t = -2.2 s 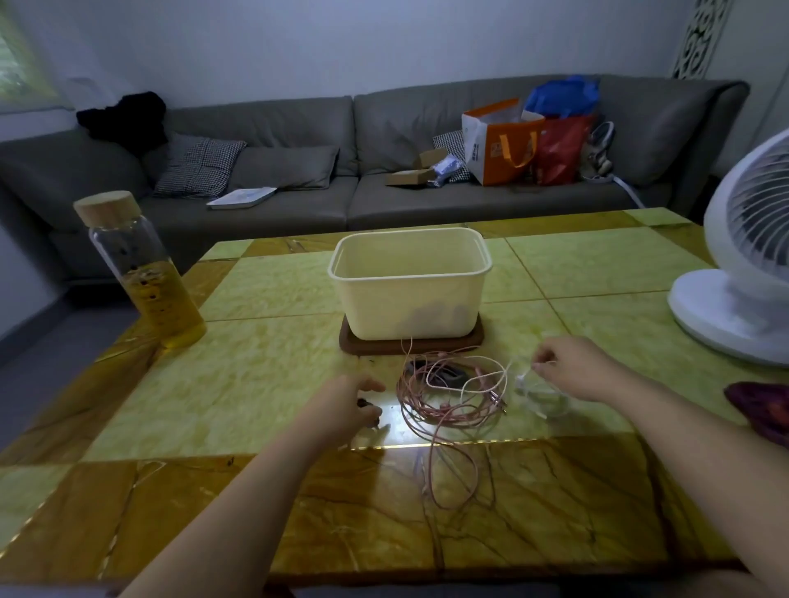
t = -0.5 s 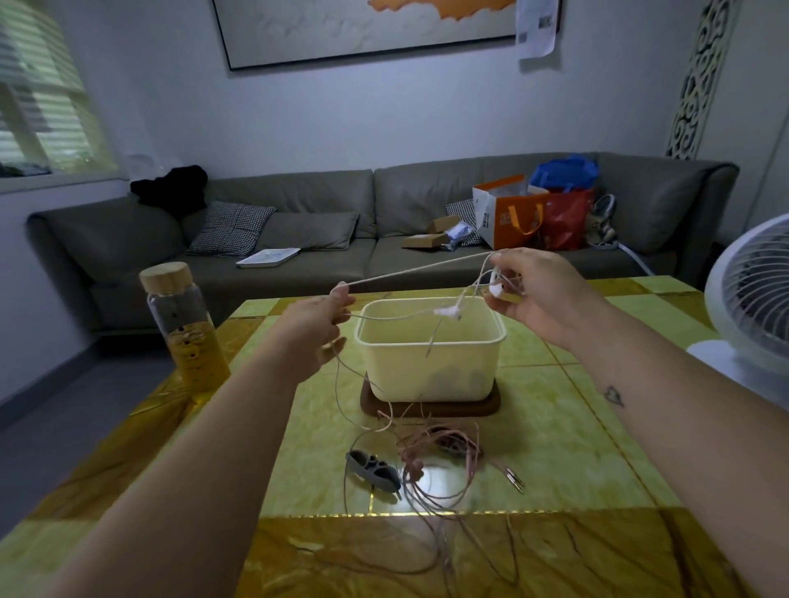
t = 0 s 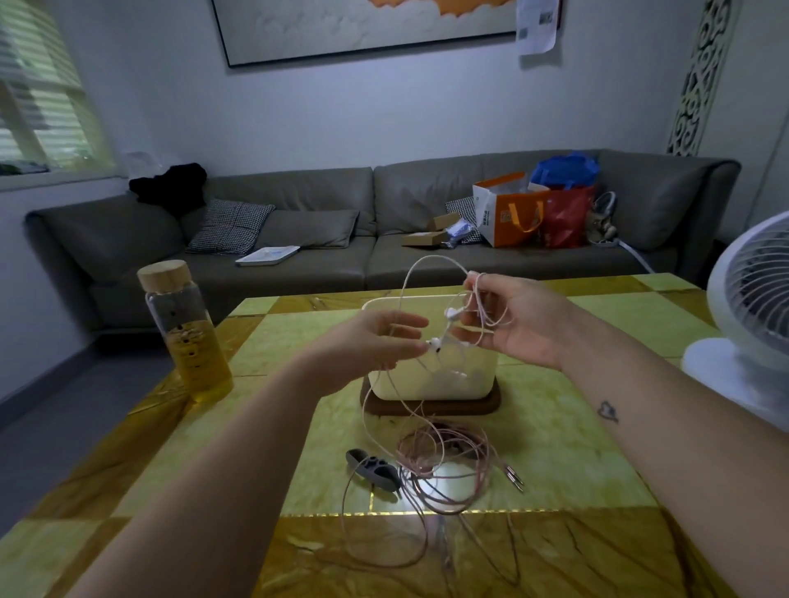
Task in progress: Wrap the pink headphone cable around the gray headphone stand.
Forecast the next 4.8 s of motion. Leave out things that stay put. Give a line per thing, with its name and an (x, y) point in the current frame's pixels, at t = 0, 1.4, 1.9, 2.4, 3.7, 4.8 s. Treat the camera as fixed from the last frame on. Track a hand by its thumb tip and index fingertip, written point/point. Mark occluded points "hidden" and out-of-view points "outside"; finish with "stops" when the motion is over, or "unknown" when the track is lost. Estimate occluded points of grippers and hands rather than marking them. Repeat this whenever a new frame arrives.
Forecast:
white wired earphones: (439, 330) (443, 377) (411, 338) (415, 338) (436, 352) (427, 373)
left hand: (427, 348)/(435, 328) (377, 363)/(391, 385) (313, 314)/(336, 314) (292, 308)/(306, 299) (414, 325)/(418, 336) (380, 335)/(401, 345)
right hand: (463, 277)/(455, 287) (490, 323)/(467, 296) (478, 319)/(495, 283) (518, 311)/(519, 342) (474, 336)/(467, 352) (502, 301)/(493, 312)

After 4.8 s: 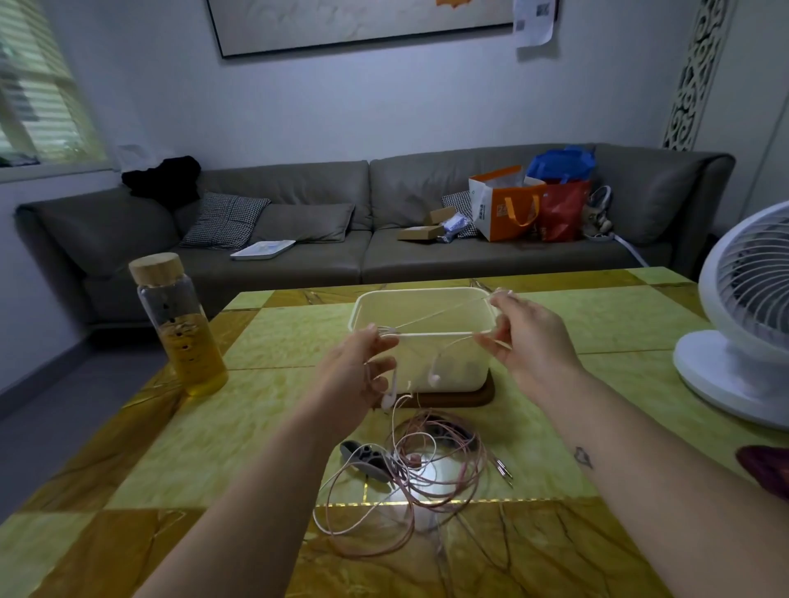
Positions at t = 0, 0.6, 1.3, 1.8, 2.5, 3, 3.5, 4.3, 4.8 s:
white wired earphones: (419, 364) (410, 364) (426, 390) (430, 392) (433, 374) (435, 392) (432, 391) (426, 386) (427, 355)
left hand: (373, 326)/(393, 337) (404, 344)/(414, 370) (427, 341)/(430, 358) (420, 341)/(426, 356) (419, 352)/(425, 367) (432, 351)/(437, 362) (421, 350)/(431, 356) (414, 368)/(437, 356) (401, 360)/(417, 367)
right hand: (495, 293)/(485, 303) (498, 258)/(478, 282) (435, 352)/(434, 345) (431, 370)/(429, 357) (446, 355)/(445, 361) (436, 365)/(436, 371) (447, 353)/(436, 368) (460, 319)/(454, 342) (504, 280)/(517, 298)

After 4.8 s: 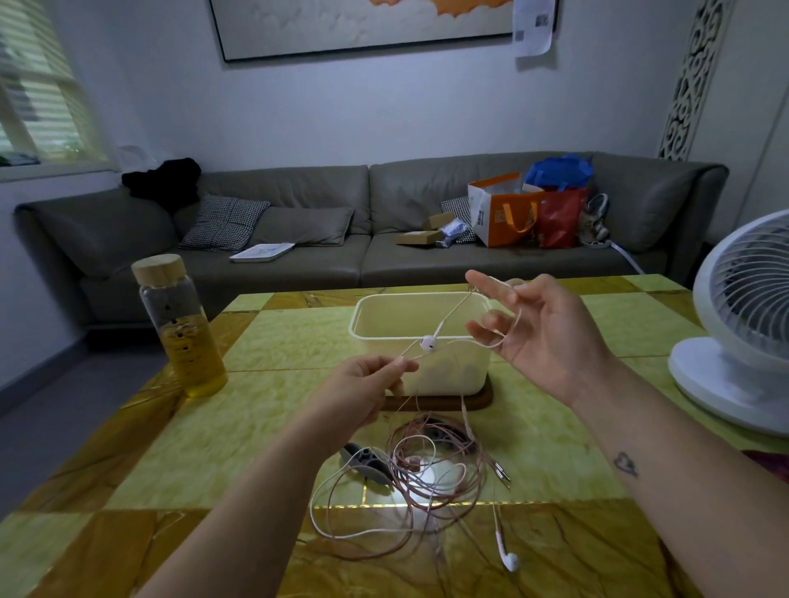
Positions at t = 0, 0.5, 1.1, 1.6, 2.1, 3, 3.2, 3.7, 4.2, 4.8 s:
white wired earphones: (429, 358) (443, 378) (428, 408) (423, 356) (486, 387) (469, 374) (469, 374) (446, 406) (437, 377) (424, 368)
gray headphone stand (cable winder): (367, 464) (367, 464) (367, 464) (367, 464) (367, 464) (353, 441) (345, 399) (407, 350) (416, 328) (436, 340)
left hand: (403, 362)/(418, 370) (411, 338)/(430, 353) (439, 340)/(444, 346) (331, 327)/(333, 328) (339, 430)/(362, 423) (340, 433)/(349, 423) (340, 394)/(350, 385) (406, 348)/(410, 343) (420, 346)/(438, 311) (440, 356)/(448, 333)
right hand: (505, 285)/(518, 303) (462, 327)/(461, 348) (423, 373)/(417, 350) (507, 372)/(508, 388) (516, 314)/(488, 293) (460, 313)/(447, 308) (453, 323)/(433, 323) (437, 363)/(424, 367) (435, 337)/(420, 333) (419, 319)/(407, 316)

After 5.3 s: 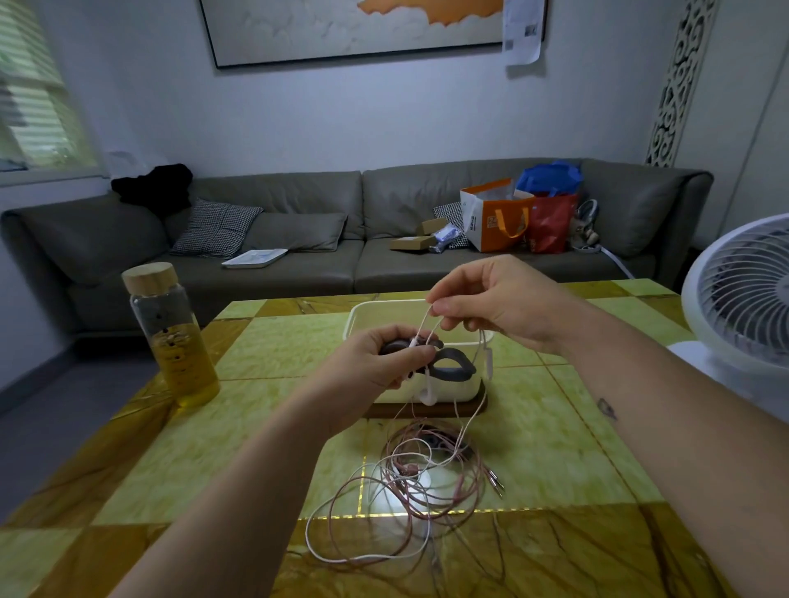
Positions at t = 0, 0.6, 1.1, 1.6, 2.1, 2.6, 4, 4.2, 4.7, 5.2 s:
white wired earphones: (432, 382) (411, 378) (425, 410) (427, 429) (433, 406) (427, 402) (424, 377) (423, 377) (422, 353) (425, 349)
gray headphone stand (cable winder): (432, 360) (398, 337) (402, 331) (409, 326) (418, 326) (408, 332) (413, 344) (412, 342) (412, 334) (414, 332)
left hand: (436, 353)/(443, 349) (390, 330)/(400, 333) (398, 326)/(403, 329) (403, 321)/(402, 319) (418, 323)/(416, 319) (405, 335)/(409, 330) (420, 346)/(423, 341) (415, 343)/(418, 340) (413, 332)/(416, 334) (414, 331)/(425, 330)
right hand: (434, 310)/(425, 303) (443, 327)/(440, 327) (391, 354)/(394, 335) (402, 342)/(405, 340) (422, 337)/(421, 329) (421, 344)/(418, 333) (426, 340)/(425, 359) (431, 335)/(432, 343) (418, 356)/(421, 344) (422, 353)/(426, 345)

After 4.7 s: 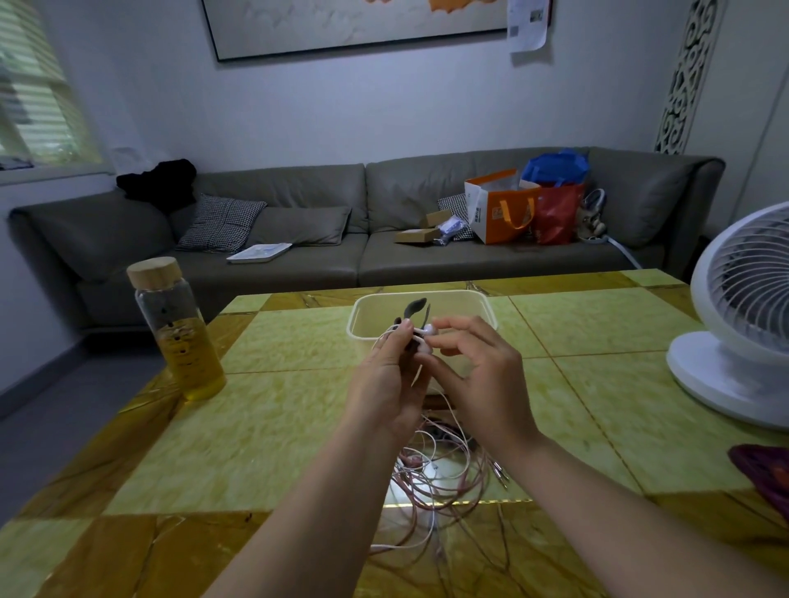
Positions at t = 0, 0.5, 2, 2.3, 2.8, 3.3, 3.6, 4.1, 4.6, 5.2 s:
white wired earphones: (425, 345) (428, 341) (417, 443) (438, 436) (435, 433) (431, 417) (419, 392) (421, 337) (439, 334) (411, 332)
gray headphone stand (cable winder): (414, 325) (417, 324) (433, 433) (448, 440) (447, 403) (446, 382) (425, 357) (405, 326) (420, 335) (395, 317)
left hand: (416, 324)/(418, 325) (416, 322)/(428, 321) (413, 439)/(422, 411) (432, 444)/(442, 397) (435, 417)/(425, 371) (430, 398)/(429, 370) (418, 367)/(430, 341) (408, 330)/(413, 327) (419, 333)/(427, 329) (395, 313)/(400, 313)
right hand: (421, 348)/(423, 336) (424, 344)/(429, 337) (424, 398)/(434, 405) (432, 374)/(434, 377) (429, 394)/(421, 393) (428, 361)/(423, 372) (426, 366)/(411, 367) (412, 345)/(425, 320) (435, 337)/(437, 321) (416, 371)/(396, 368)

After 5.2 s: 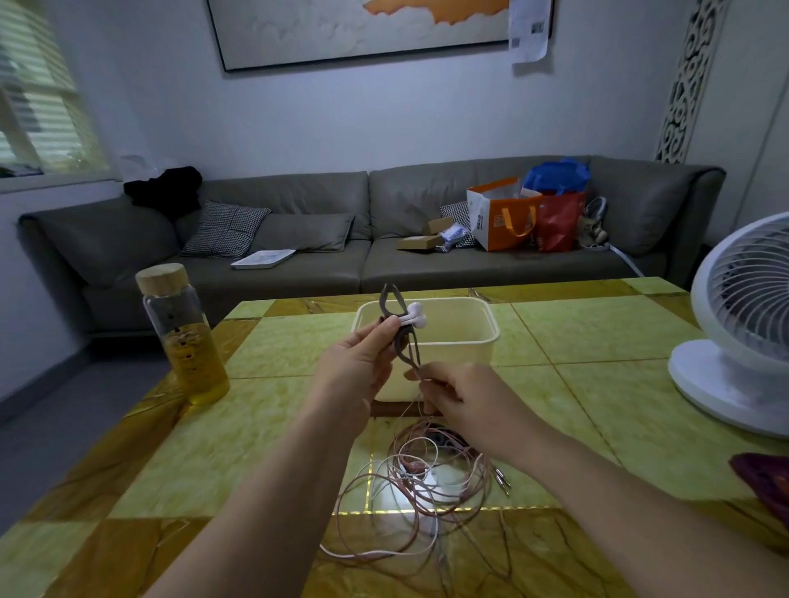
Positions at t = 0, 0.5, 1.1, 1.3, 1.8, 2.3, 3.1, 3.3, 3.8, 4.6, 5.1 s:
white wired earphones: (414, 339) (441, 360) (460, 374) (458, 370) (461, 372) (467, 393) (430, 342) (425, 343) (429, 330) (409, 330) (468, 376)
gray headphone stand (cable winder): (398, 324) (421, 360) (444, 372) (438, 376) (445, 374) (452, 389) (413, 327) (409, 328) (414, 323) (394, 328) (452, 368)
left hand: (398, 321)/(403, 320) (425, 358)/(422, 350) (439, 379)/(441, 364) (436, 378)/(439, 368) (440, 382)/(443, 367) (443, 396)/(450, 381) (408, 331)/(416, 319) (404, 330)/(410, 323) (413, 325)/(414, 319) (393, 325)/(402, 323) (450, 374)/(446, 367)
right hand: (419, 377)/(399, 374) (436, 331)/(442, 337) (463, 309)/(461, 312) (459, 303)/(457, 304) (456, 288)/(456, 288) (457, 317)/(446, 316) (423, 356)/(427, 366) (422, 355)/(414, 372) (418, 343)/(408, 359) (423, 346)/(420, 352) (442, 314)/(447, 314)

